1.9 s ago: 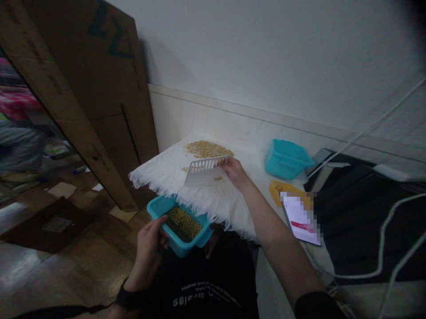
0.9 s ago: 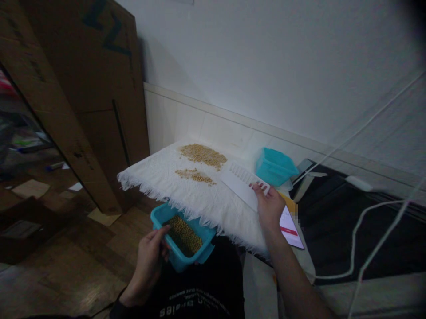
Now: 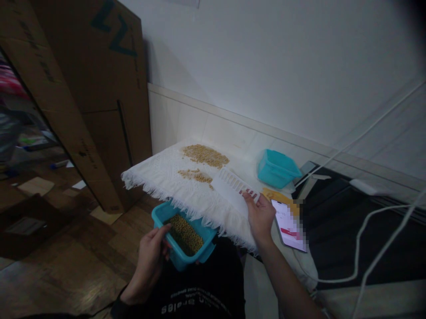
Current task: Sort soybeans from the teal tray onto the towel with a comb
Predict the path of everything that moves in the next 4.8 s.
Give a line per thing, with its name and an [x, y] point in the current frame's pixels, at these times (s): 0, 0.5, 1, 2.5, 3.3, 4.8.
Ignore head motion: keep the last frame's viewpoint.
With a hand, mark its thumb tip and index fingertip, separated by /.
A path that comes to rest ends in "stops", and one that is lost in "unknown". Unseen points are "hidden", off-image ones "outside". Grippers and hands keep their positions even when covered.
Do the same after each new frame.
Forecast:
white plastic comb: [233, 190] [225, 189] [232, 195] [238, 187] [225, 195] [232, 187]
right hand: [245, 192]/[244, 195] [237, 193]/[237, 193] [245, 202]/[244, 199] [246, 188]/[247, 187] [237, 199]/[238, 198] [242, 188]/[242, 188]

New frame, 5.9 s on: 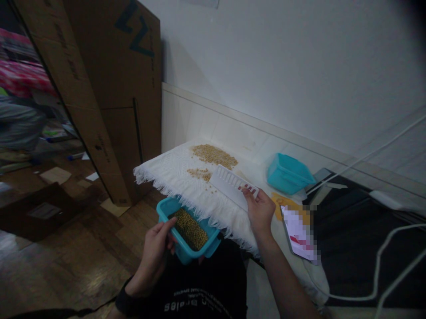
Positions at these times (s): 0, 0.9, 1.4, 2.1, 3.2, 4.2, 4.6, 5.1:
white plastic comb: [233, 186] [230, 189] [232, 194] [227, 193] [236, 185] [236, 192] stops
right hand: [244, 188]/[243, 187] [242, 193]/[242, 191] [244, 200]/[244, 198] [238, 197]/[238, 195] [246, 187]/[246, 186] [248, 197]/[247, 196] stops

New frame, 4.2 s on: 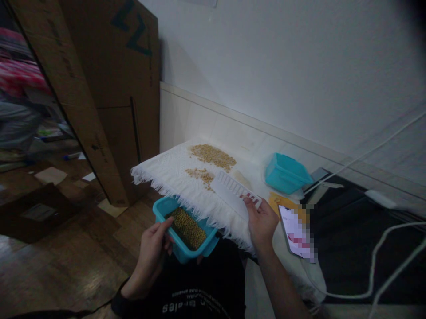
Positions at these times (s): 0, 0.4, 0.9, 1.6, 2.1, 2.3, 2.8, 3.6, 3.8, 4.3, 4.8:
white plastic comb: [235, 192] [234, 193] [233, 194] [225, 193] [235, 187] [235, 189] [234, 192] [227, 189] [224, 190] [232, 186] [228, 186]
right hand: [246, 197]/[246, 196] [246, 198]/[245, 196] [244, 199]/[244, 198] [235, 198]/[235, 196] [246, 190]/[245, 189] [246, 192]/[245, 191] [245, 194]/[244, 194] [237, 193]/[237, 191] [236, 195]/[235, 192] [243, 189]/[243, 188] [239, 188]/[238, 187]

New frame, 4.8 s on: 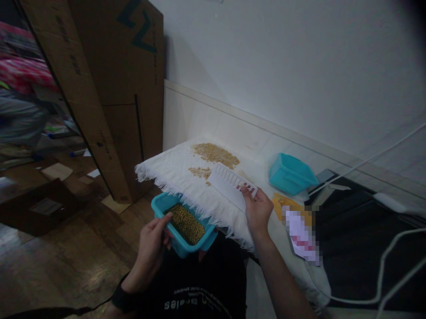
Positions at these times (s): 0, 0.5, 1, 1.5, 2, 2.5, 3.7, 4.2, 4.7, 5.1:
white plastic comb: [232, 185] [225, 187] [224, 190] [236, 184] [233, 182] [229, 182] [218, 195] [240, 182] [233, 182] [235, 181]
right hand: [243, 187]/[242, 187] [237, 189]/[236, 187] [238, 191]/[235, 190] [248, 184]/[248, 183] [244, 183]/[243, 182] [241, 182]/[239, 182] [233, 196]/[232, 194] [251, 183]/[251, 183] [244, 182]/[244, 182] [246, 183]/[246, 181]

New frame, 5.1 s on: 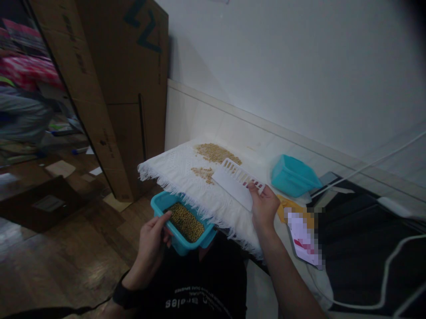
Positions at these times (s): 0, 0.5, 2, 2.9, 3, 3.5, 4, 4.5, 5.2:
white plastic comb: [238, 182] [233, 186] [226, 194] [227, 183] [225, 184] [222, 187] [230, 182] [235, 181] [228, 179]
right hand: [249, 184]/[249, 182] [246, 188]/[245, 186] [239, 196]/[238, 193] [237, 184]/[237, 182] [235, 185]/[235, 183] [234, 189]/[234, 187] [243, 184]/[242, 182] [247, 180]/[247, 180] [238, 179]/[237, 179]

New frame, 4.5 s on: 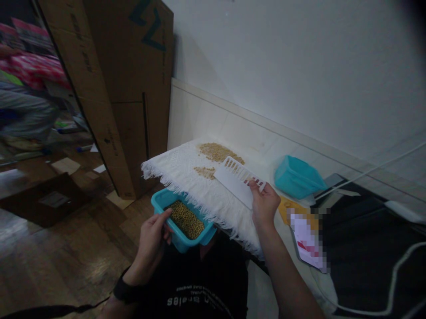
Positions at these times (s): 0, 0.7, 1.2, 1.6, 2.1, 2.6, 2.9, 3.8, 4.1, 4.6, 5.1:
white plastic comb: [238, 181] [231, 179] [226, 180] [223, 180] [216, 179] [223, 185] [221, 187] [215, 188] [245, 178] [238, 179] [234, 180]
right hand: [250, 180]/[250, 180] [241, 179]/[240, 179] [239, 179]/[238, 179] [235, 179]/[235, 178] [228, 179]/[227, 179] [236, 187]/[235, 186] [233, 188]/[232, 186] [229, 186]/[228, 185] [258, 177]/[258, 177] [250, 180]/[249, 180] [246, 181]/[246, 180]

